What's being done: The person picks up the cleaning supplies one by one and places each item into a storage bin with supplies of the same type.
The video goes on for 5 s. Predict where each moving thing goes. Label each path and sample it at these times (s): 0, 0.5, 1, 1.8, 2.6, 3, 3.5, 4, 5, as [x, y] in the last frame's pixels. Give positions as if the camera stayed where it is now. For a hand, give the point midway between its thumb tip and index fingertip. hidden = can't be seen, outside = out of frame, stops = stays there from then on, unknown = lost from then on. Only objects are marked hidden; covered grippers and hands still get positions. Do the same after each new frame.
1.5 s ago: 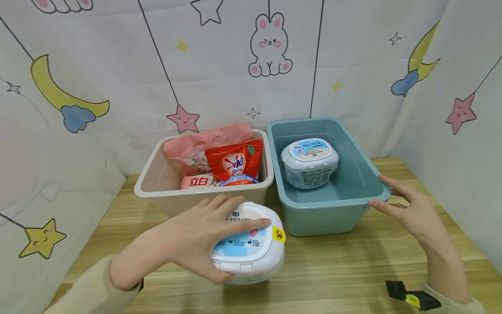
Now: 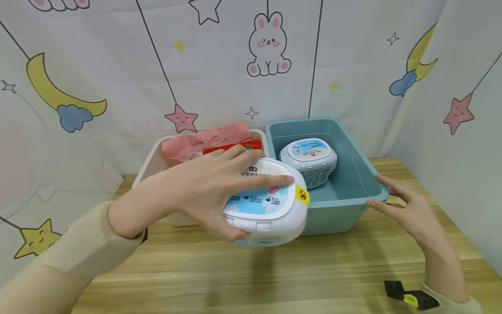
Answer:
white laundry pod tub with blue label: [264, 201] [276, 190] [289, 177] [317, 151] [328, 155] [328, 160] [327, 169] [324, 175] [321, 185]
left hand: [264, 208] [278, 194] [295, 178] [324, 146] [335, 150] [336, 155] [337, 164] [335, 171] [331, 182]

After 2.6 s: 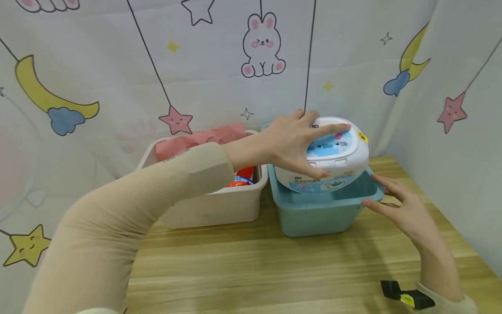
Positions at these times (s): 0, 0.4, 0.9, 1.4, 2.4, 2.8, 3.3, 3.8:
white laundry pod tub with blue label: [323, 155] [324, 161] [322, 169] [320, 175] [317, 186] [316, 187] [316, 187] hidden
left hand: [330, 150] [331, 156] [333, 164] [330, 171] [327, 183] [325, 186] [325, 188] unknown

